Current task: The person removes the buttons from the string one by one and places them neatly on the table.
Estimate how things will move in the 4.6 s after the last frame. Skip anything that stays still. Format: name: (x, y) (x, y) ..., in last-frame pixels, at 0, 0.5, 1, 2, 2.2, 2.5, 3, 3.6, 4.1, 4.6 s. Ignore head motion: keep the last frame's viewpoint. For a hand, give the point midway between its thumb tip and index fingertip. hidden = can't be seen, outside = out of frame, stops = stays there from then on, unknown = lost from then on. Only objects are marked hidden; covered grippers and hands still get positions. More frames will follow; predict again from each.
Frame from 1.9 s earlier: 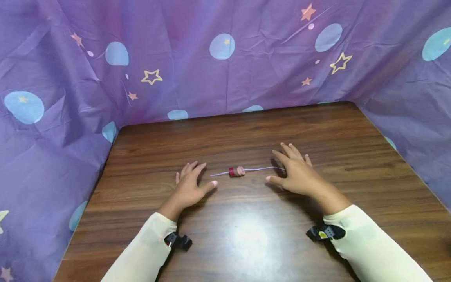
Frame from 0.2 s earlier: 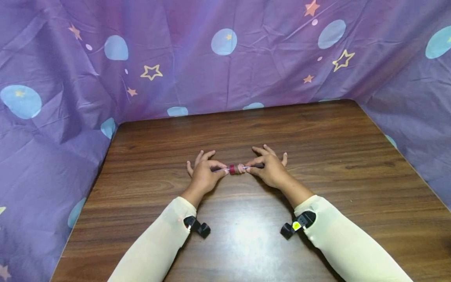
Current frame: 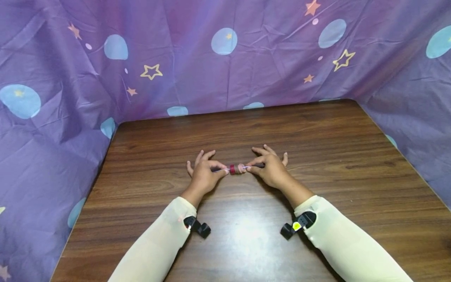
purple string with buttons: (239, 169) (240, 169) (244, 163) (246, 163) (246, 164) (247, 163) (250, 163) (253, 161) stops
left hand: (234, 170) (233, 170) (236, 165) (238, 164) (238, 164) (239, 164) (239, 162) (239, 159) (241, 157) (244, 158)
right hand: (253, 167) (256, 167) (258, 160) (260, 160) (257, 160) (250, 161) (249, 164) (251, 161) stops

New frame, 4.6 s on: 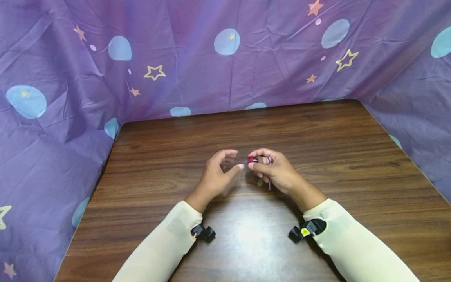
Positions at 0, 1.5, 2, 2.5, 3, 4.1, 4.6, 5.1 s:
left hand: (246, 158) (249, 162) (250, 163) (251, 163) (251, 166) (249, 168) (248, 167) (247, 165)

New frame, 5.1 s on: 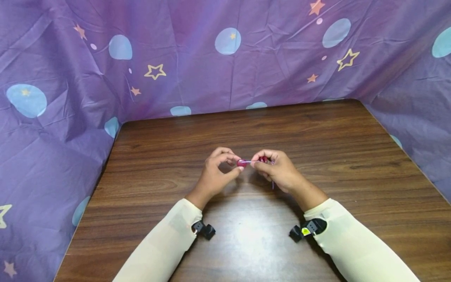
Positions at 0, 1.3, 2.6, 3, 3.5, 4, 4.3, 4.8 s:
red button: (242, 164) (224, 155) (217, 155) stops
left hand: (247, 164) (231, 155) (224, 154) stops

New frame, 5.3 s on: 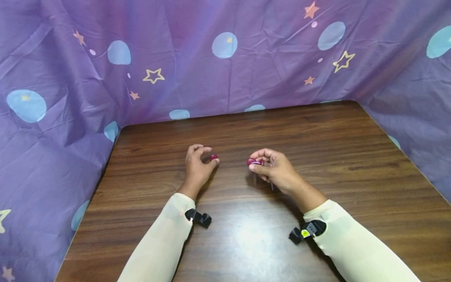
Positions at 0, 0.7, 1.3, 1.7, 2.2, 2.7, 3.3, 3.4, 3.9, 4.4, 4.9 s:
red button: (252, 162) (250, 161) (247, 162) (246, 162) (245, 164) (244, 164) (240, 162) (239, 162) (237, 162) (237, 161) (232, 158)
left hand: (222, 154) (246, 159) (250, 162) (251, 163) (251, 165) (250, 164) (247, 163) (247, 163) (244, 163) (244, 161) (238, 158)

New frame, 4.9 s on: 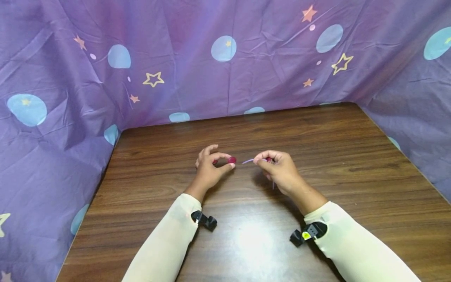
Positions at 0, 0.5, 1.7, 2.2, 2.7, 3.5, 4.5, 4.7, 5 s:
left hand: (238, 161) (238, 159) (245, 159) (245, 158) (245, 158) (244, 155) (251, 153) (256, 156) (259, 156)
right hand: (261, 160) (260, 161) (260, 162) (260, 163) (258, 164) (262, 155) (265, 153) stops

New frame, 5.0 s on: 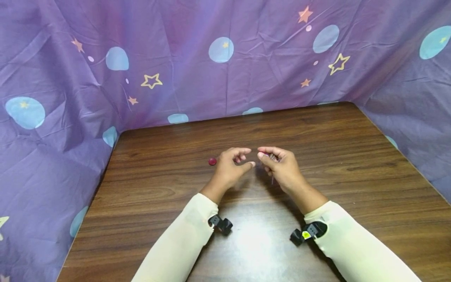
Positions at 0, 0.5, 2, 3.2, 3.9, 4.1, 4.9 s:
purple string with buttons: (271, 157) (274, 160) (283, 164) (286, 165) (290, 165) (291, 163) (293, 162)
left hand: (257, 157) (263, 158) (272, 162) (274, 164) (272, 163) (272, 162) (270, 152)
right hand: (264, 152) (268, 153) (276, 159) (277, 162) (281, 163) (283, 161) (286, 159)

